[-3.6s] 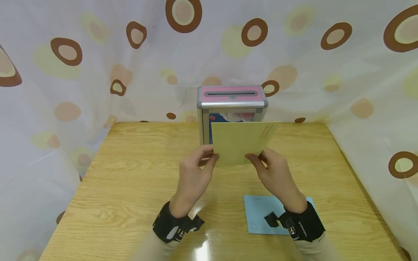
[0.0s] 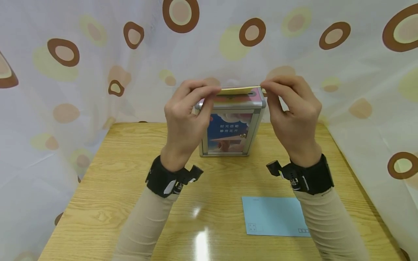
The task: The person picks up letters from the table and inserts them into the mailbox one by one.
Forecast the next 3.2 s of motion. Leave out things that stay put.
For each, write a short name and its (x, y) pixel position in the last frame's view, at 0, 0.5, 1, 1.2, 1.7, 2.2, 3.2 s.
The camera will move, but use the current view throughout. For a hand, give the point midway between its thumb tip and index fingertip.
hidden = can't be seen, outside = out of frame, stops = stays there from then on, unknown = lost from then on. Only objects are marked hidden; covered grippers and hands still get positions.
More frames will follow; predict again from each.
left hand: (222, 92) (219, 93) (218, 99) (216, 98) (217, 100) (218, 101) unknown
right hand: (267, 87) (261, 88) (258, 92) stops

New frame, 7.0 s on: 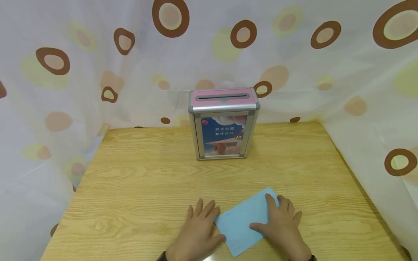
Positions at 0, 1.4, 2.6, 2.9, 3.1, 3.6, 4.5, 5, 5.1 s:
light blue envelope: (251, 221) (244, 215) (232, 204) (231, 203) (232, 204) (232, 203) (234, 201) (229, 177) (231, 169)
left hand: (227, 218) (228, 220) (218, 204) (220, 205) (222, 206) (225, 210) (220, 207) (212, 180) (212, 173)
right hand: (262, 207) (267, 191) (244, 199) (241, 203) (242, 203) (243, 203) (256, 196) (257, 175) (259, 167)

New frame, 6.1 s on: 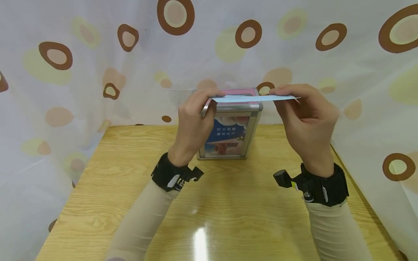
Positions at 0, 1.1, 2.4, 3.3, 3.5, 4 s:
light blue envelope: (250, 99) (239, 91) (235, 92) (231, 95) (231, 96) hidden
left hand: (223, 97) (223, 89) (217, 95) (215, 99) (214, 100) unknown
right hand: (278, 97) (265, 90) (267, 91) (258, 97) (258, 97) unknown

